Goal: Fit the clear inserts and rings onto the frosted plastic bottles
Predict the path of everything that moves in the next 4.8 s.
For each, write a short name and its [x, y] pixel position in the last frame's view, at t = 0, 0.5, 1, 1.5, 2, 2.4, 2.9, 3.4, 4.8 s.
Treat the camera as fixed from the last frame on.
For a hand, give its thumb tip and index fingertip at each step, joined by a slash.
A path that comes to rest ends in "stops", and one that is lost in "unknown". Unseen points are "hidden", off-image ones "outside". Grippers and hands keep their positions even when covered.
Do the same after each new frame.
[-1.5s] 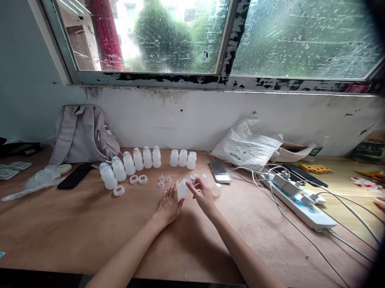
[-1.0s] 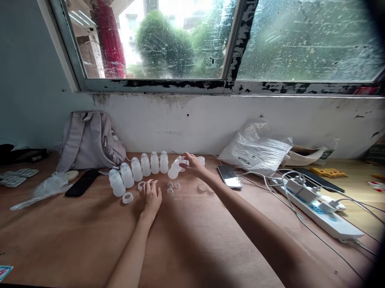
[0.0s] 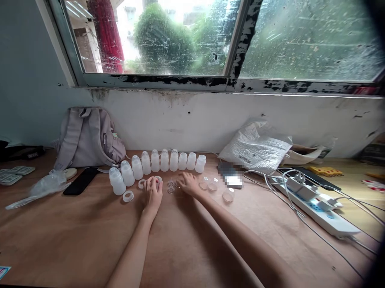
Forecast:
white plastic screw ring: [158, 182] [183, 192] [188, 196] [191, 200] [193, 198] [194, 198] [194, 198] [185, 197] [167, 187]
clear nipple insert: [179, 184] [195, 196] [192, 198] [190, 199] [193, 199] [193, 198] [194, 198] [186, 198] [167, 187]
left hand: [161, 183]/[160, 183] [182, 191]/[182, 185] [190, 195]/[191, 192] [189, 196]/[191, 195] [192, 199]/[196, 195] [193, 199]/[197, 195] [192, 196]/[196, 195] [184, 192]/[188, 195] [170, 188]/[171, 182]
right hand: [179, 178]/[179, 176] [194, 199]/[195, 193] [192, 204]/[192, 196] [192, 198]/[192, 200] [192, 199]/[195, 200] [192, 199]/[197, 200] [192, 198]/[196, 200] [192, 196]/[190, 199] [185, 164]/[183, 156]

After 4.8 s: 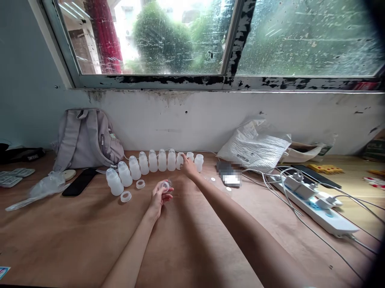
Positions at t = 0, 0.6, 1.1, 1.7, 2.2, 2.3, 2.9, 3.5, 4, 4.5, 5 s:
frosted plastic bottle: [180, 162] [192, 192] [192, 195] [196, 195] [196, 195] [196, 195] [197, 195] [197, 194] [197, 195] [199, 206] [187, 210]
white plastic screw ring: [164, 186] [175, 190] [177, 190] [179, 193] [178, 193] [179, 193] [179, 193] [180, 192] [180, 192] [181, 194] [177, 199]
clear nipple insert: [164, 186] [175, 190] [173, 189] [174, 192] [174, 192] [174, 192] [174, 192] [175, 191] [176, 191] [176, 190] [175, 194]
left hand: [167, 188]/[168, 182] [170, 185]/[175, 184] [179, 191]/[174, 184] [178, 193]/[178, 185] [175, 190]/[172, 182] [175, 190]/[172, 182] [176, 189]/[175, 187] [175, 190]/[174, 183] [178, 191]/[174, 185] [182, 195]/[182, 187] [183, 194]/[185, 196]
right hand: [182, 163]/[181, 155] [188, 193]/[192, 179] [189, 201]/[189, 190] [191, 203]/[190, 191] [191, 203]/[190, 190] [191, 203]/[190, 190] [192, 202]/[191, 188] [192, 202]/[191, 190] [191, 203]/[190, 191] [194, 196]/[185, 208] [181, 223]/[180, 207]

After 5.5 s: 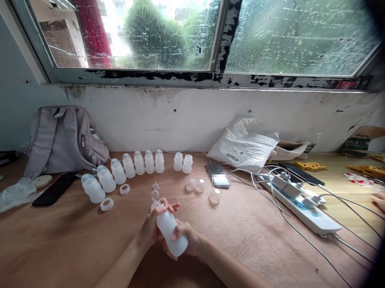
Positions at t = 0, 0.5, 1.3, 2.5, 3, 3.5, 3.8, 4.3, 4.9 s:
frosted plastic bottle: [172, 233] [170, 209] [171, 211] [175, 216] [168, 189] [169, 164] stops
white plastic screw ring: [161, 210] [167, 190] [181, 200] [185, 208] [176, 179] [169, 155] stops
white plastic screw ring: [125, 189] [125, 189] [125, 189] [125, 189] [125, 189] [130, 190] [133, 190] [138, 191] [153, 193]
clear nipple insert: [156, 203] [166, 185] [186, 197] [190, 205] [180, 175] hidden hidden hidden hidden
clear plastic bottle cap: [214, 197] [214, 197] [194, 190] [190, 205] [179, 175] [170, 152] stops
left hand: [166, 206]/[167, 209] [167, 197]/[174, 196] [175, 206]/[174, 199] [170, 207]/[176, 208] [154, 193]/[155, 185] [136, 194]/[130, 184] [135, 193]/[134, 188] [141, 190]/[141, 186] [151, 189]/[153, 185]
right hand: [172, 234]/[164, 237] [196, 187]/[197, 195] [199, 184]/[200, 191] [193, 195]/[194, 204] [175, 175]/[175, 173] [166, 155]/[169, 151] [167, 155]/[169, 149] [164, 176]/[165, 175] [162, 203]/[160, 198]

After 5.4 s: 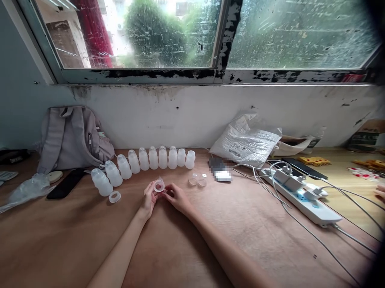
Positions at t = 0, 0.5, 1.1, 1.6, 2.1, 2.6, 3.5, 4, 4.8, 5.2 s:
frosted plastic bottle: [181, 158] [181, 158] [181, 158] [181, 158] [181, 158] [181, 158] [181, 158] [180, 161] [178, 190] [178, 195]
white plastic screw ring: [159, 186] [165, 187] [170, 189] [168, 191] [171, 191] [172, 194] [160, 187] [157, 184] [163, 184] [167, 188]
clear nipple insert: [165, 192] [168, 189] [170, 189] [168, 191] [171, 191] [172, 194] [160, 187] [159, 184] [161, 182] [163, 186]
left hand: [155, 182]/[160, 182] [167, 190]/[166, 183] [167, 189]/[168, 187] [167, 193]/[169, 190] [169, 195]/[172, 190] [170, 198]/[172, 193] [160, 186]/[159, 185] [157, 184]/[160, 183] [161, 185]/[161, 181] [168, 189]/[167, 186]
right hand: [165, 194]/[165, 190] [172, 195]/[169, 186] [172, 187]/[173, 187] [170, 190]/[170, 191] [171, 192]/[173, 192] [172, 193]/[174, 193] [181, 168]/[181, 160] [183, 159]/[182, 158] [175, 196]/[176, 182] [177, 200]/[175, 184]

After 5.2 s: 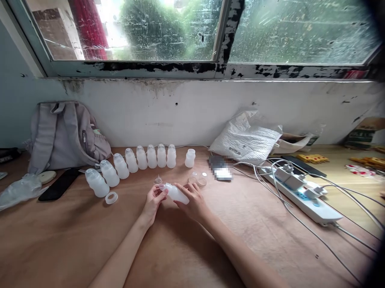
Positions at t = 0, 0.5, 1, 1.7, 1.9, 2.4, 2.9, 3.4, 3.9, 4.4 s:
frosted plastic bottle: [178, 194] [176, 207] [174, 209] [176, 207] [177, 205] [175, 213] [175, 202] [165, 198] [170, 201] [170, 202]
white plastic screw ring: [166, 188] [164, 191] [163, 193] [167, 190] [168, 188] [162, 196] [168, 186] [165, 181] [178, 191] [181, 192]
clear nipple insert: [162, 186] [161, 186] [160, 188] [164, 186] [165, 183] [158, 191] [166, 179] [165, 174] [182, 188] [185, 189]
clear plastic bottle cap: [192, 179] [192, 179] [192, 179] [192, 179] [192, 179] [192, 179] [192, 179] [191, 183] [189, 188] [189, 187]
left hand: [167, 189]/[166, 186] [160, 186]/[167, 185] [159, 185]/[162, 182] [164, 189]/[165, 183] [163, 188]/[165, 182] [168, 192]/[168, 192] [173, 194]/[177, 189] [169, 192]/[168, 185] [177, 200]/[174, 192] [178, 202]/[175, 194]
right hand: [177, 200]/[174, 184] [173, 204]/[169, 204] [171, 205]/[169, 206] [174, 200]/[171, 204] [175, 198]/[169, 200] [169, 210]/[169, 209] [175, 195]/[168, 195] [191, 182]/[192, 175] [191, 182]/[192, 179] [195, 181]/[192, 181]

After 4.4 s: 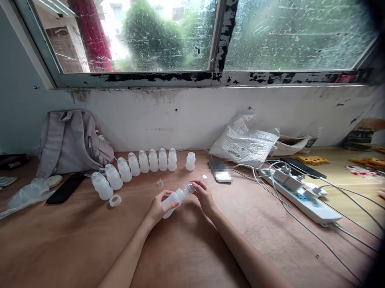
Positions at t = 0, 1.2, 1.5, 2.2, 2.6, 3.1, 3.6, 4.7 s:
frosted plastic bottle: [171, 204] [171, 205] [174, 183] [181, 161] stops
white plastic screw ring: [181, 194] [180, 195] [181, 173] [182, 153] stops
white plastic screw ring: [115, 200] [115, 200] [115, 200] [113, 202] [130, 196] [151, 189] [175, 196] [185, 194]
clear nipple insert: [160, 183] [160, 183] [160, 183] [160, 183] [160, 183] [162, 184] [182, 194] [186, 193]
clear plastic bottle cap: [189, 189] [183, 192] [183, 170] [182, 150] stops
left hand: [178, 203]/[176, 196] [175, 201]/[174, 197] [166, 192]/[163, 182] [133, 193]/[127, 186] [153, 195]/[155, 185] [155, 190]/[150, 185] [176, 200]/[174, 191] [183, 196]/[184, 192]
right hand: [194, 183]/[192, 183] [185, 188]/[183, 186] [180, 171]/[179, 167] [181, 152]/[180, 149] [178, 156]/[175, 151] [163, 185]/[163, 182] [183, 195]/[181, 188] [186, 194]/[188, 195]

